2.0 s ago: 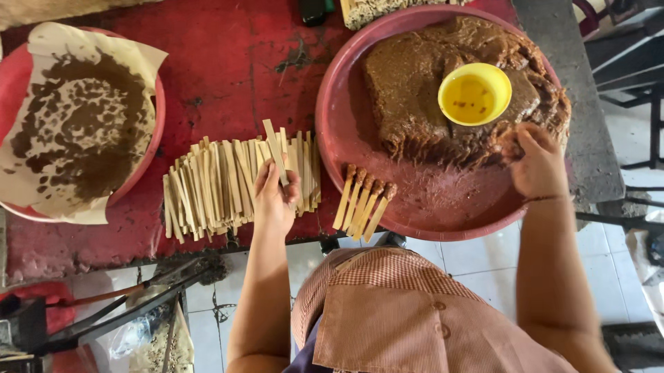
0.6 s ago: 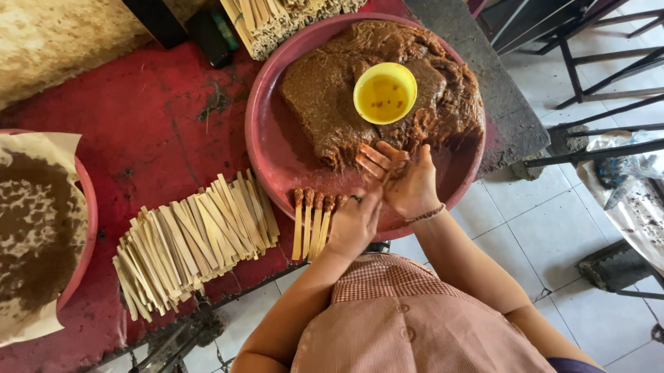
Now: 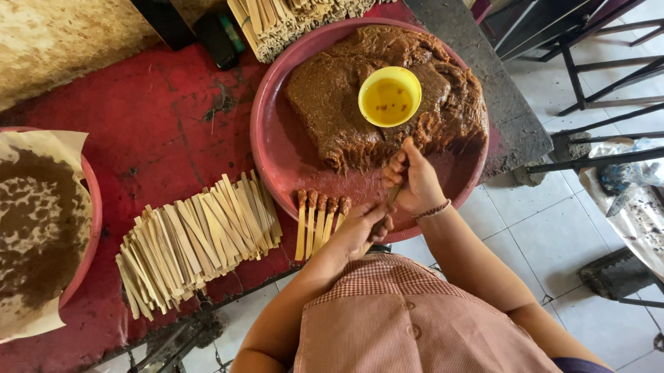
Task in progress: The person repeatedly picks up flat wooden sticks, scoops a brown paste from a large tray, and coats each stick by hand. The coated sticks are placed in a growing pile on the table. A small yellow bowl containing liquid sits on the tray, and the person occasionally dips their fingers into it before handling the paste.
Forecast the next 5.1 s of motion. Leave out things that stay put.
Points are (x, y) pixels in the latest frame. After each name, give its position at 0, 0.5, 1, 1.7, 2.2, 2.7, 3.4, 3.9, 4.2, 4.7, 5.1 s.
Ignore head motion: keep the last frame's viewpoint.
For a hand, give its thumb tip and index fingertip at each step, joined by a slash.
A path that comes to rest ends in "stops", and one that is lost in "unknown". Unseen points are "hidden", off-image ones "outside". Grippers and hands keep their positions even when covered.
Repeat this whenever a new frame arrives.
bunch of paste-coated sticks: (320, 222) (320, 222) (320, 222) (323, 219) (260, 159) (258, 145) stops
flat wooden stick: (394, 191) (347, 184) (304, 218) hidden hidden hidden hidden hidden hidden hidden hidden
left hand: (385, 206)/(387, 211) (344, 200)/(342, 185) (306, 221)/(295, 215) (329, 239)/(334, 244) (250, 186)/(252, 187) (214, 116)/(212, 107) (230, 231)/(227, 220) (255, 210)/(248, 213) (251, 203)/(236, 196) (250, 200)/(236, 197) (257, 207)/(241, 205)
right hand: (410, 140)/(400, 159) (426, 129)/(417, 129) (435, 141)/(434, 138) (434, 159)/(428, 159) (421, 177)/(417, 175) (373, 113)/(386, 87) (407, 161)/(402, 146) (406, 166)/(406, 164) (439, 134)/(441, 132) (447, 127)/(439, 114) (409, 174)/(407, 179)

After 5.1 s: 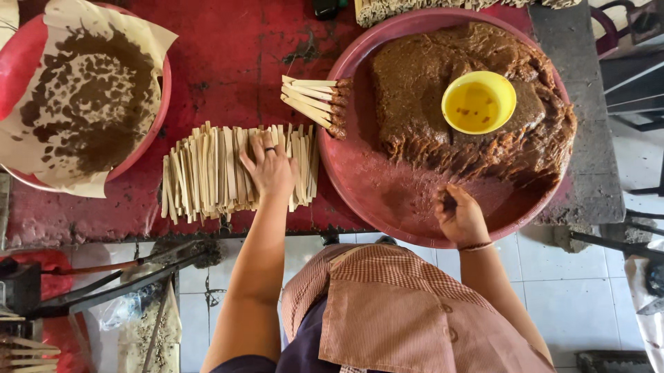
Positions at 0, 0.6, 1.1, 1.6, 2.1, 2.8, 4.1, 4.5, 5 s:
flat wooden stick: hidden (301, 187) (413, 181) (430, 187) (432, 187) (438, 180) (346, 163) (322, 144) (314, 146)
left hand: (293, 160)/(279, 153) (294, 163)/(303, 169) (399, 202)/(398, 190) (408, 192)/(415, 192) (412, 193)/(419, 192) (428, 206)/(426, 204) (338, 173)/(345, 162) (313, 151)/(319, 145) (291, 176)/(284, 175)
right hand: (451, 185)/(446, 188) (441, 186)/(435, 183) (463, 163)/(441, 148) (448, 157)/(448, 146) (485, 133)/(464, 152) (469, 149)/(447, 143) (473, 179)/(480, 168) (465, 191)/(474, 182) (484, 170)/(482, 180)

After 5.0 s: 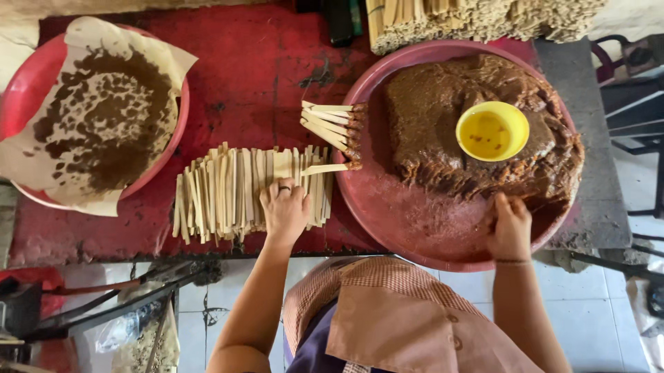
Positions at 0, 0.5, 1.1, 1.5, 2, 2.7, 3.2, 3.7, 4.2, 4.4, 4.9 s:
flat wooden stick: hidden hidden (292, 152) (413, 201) (451, 208) (472, 207) (458, 200) (347, 180) (334, 173) stops
left hand: (307, 194)/(301, 193) (313, 185)/(303, 180) (299, 173)/(301, 171) (416, 209)/(415, 214) (440, 218)/(441, 220) (458, 222)/(470, 212) (443, 210)/(448, 200) (336, 187)/(343, 182) (291, 183)/(278, 175) (286, 183)/(269, 175) (276, 173)/(275, 173)
right hand: (497, 191)/(495, 200) (506, 175)/(509, 168) (496, 197)/(493, 198) (467, 197)/(463, 194) (487, 177)/(475, 173) (539, 192)/(489, 168) (512, 175)/(495, 179) (465, 192)/(469, 184) (495, 206)/(507, 191) (523, 180)/(524, 173) (515, 186)/(514, 182)

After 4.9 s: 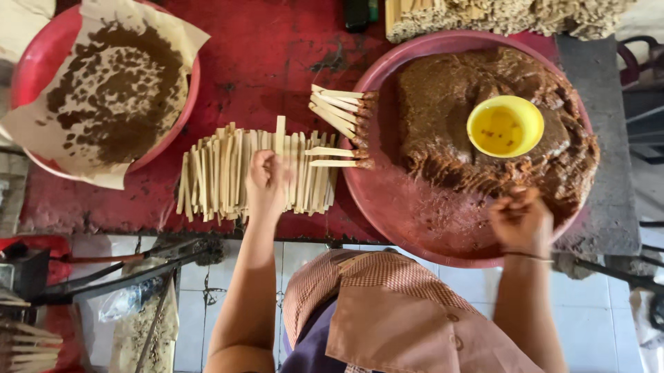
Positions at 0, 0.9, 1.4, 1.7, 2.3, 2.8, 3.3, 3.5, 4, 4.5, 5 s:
flat wooden stick: (279, 148) (451, 203) (463, 204) (465, 210) (457, 198) (355, 179) (343, 173) stops
flat wooden stick: hidden hidden hidden hidden hidden hidden hidden hidden (242, 154) (430, 218) (456, 205)
left hand: (283, 159)/(282, 159) (440, 213)/(441, 215) (446, 218)/(458, 202) (456, 225)/(450, 222) (439, 208)/(437, 204) (361, 196)/(358, 182) (279, 156)/(268, 153) (289, 170)/(270, 168) (270, 162)/(271, 161) (424, 232)/(424, 217) (445, 216)/(450, 219)
right hand: (522, 187)/(522, 183) (474, 186)/(475, 169) (536, 200)/(489, 171) (534, 189)/(494, 163) (506, 170)/(486, 176) (500, 206)/(506, 203) (535, 209)/(544, 192) (544, 177)/(551, 178) (522, 204)/(531, 186) (475, 194)/(473, 181) (484, 181)/(481, 170)

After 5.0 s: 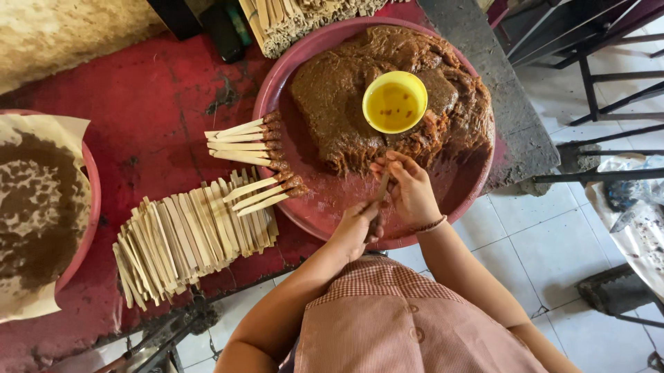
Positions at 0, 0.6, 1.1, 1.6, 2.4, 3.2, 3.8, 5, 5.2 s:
flat wooden stick: (382, 190) (400, 194) (395, 200) (345, 190) (276, 210) stops
flat wooden stick: hidden hidden hidden hidden hidden hidden hidden (388, 207) (393, 193)
left hand: (376, 205)/(382, 204) (393, 207)/(393, 211) (388, 203)/(393, 206) (345, 210)/(342, 191) (217, 214)/(208, 200) (188, 234)/(171, 235) (188, 230)/(171, 224) (383, 213)/(385, 213) (390, 211)/(393, 209)
right hand: (392, 162)/(387, 151) (424, 142)/(416, 162) (426, 136)/(414, 157) (429, 133)/(440, 120) (455, 130)/(444, 144) (430, 133)/(432, 122) (420, 191)/(401, 177) (413, 158)/(391, 165) (399, 168)/(395, 153)

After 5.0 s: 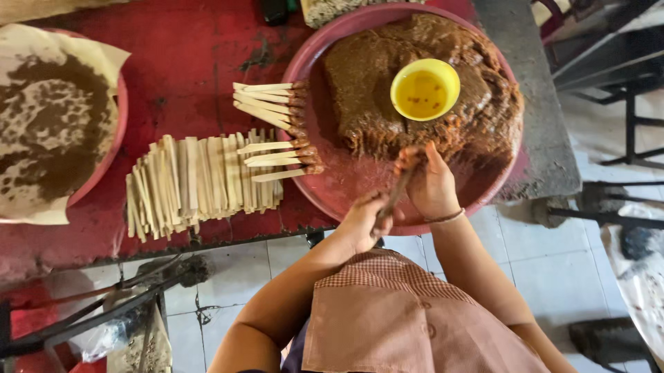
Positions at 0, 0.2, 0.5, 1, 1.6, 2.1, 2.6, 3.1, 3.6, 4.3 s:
flat wooden stick: (395, 194) (404, 180) (401, 181) (414, 177) (329, 193) (304, 179) (293, 181) stops
flat wooden stick: hidden hidden hidden hidden hidden hidden hidden (192, 161) (182, 162) (366, 188)
left hand: (389, 197)/(391, 199) (396, 198)/(399, 197) (398, 199)/(397, 188) (404, 195)/(405, 178) (317, 201)/(326, 189) (290, 185)/(299, 185) (190, 177)/(182, 176) (193, 173)/(183, 173) (188, 174)/(194, 168) (361, 209)/(360, 189)
right hand: (431, 150)/(408, 153) (414, 155)/(414, 141) (466, 141)/(414, 139) (457, 136)/(438, 140) (432, 81)/(436, 45) (428, 149)/(442, 132) (462, 150)/(455, 148) (470, 122)/(473, 112) (459, 147)/(458, 132) (450, 150)/(437, 157)

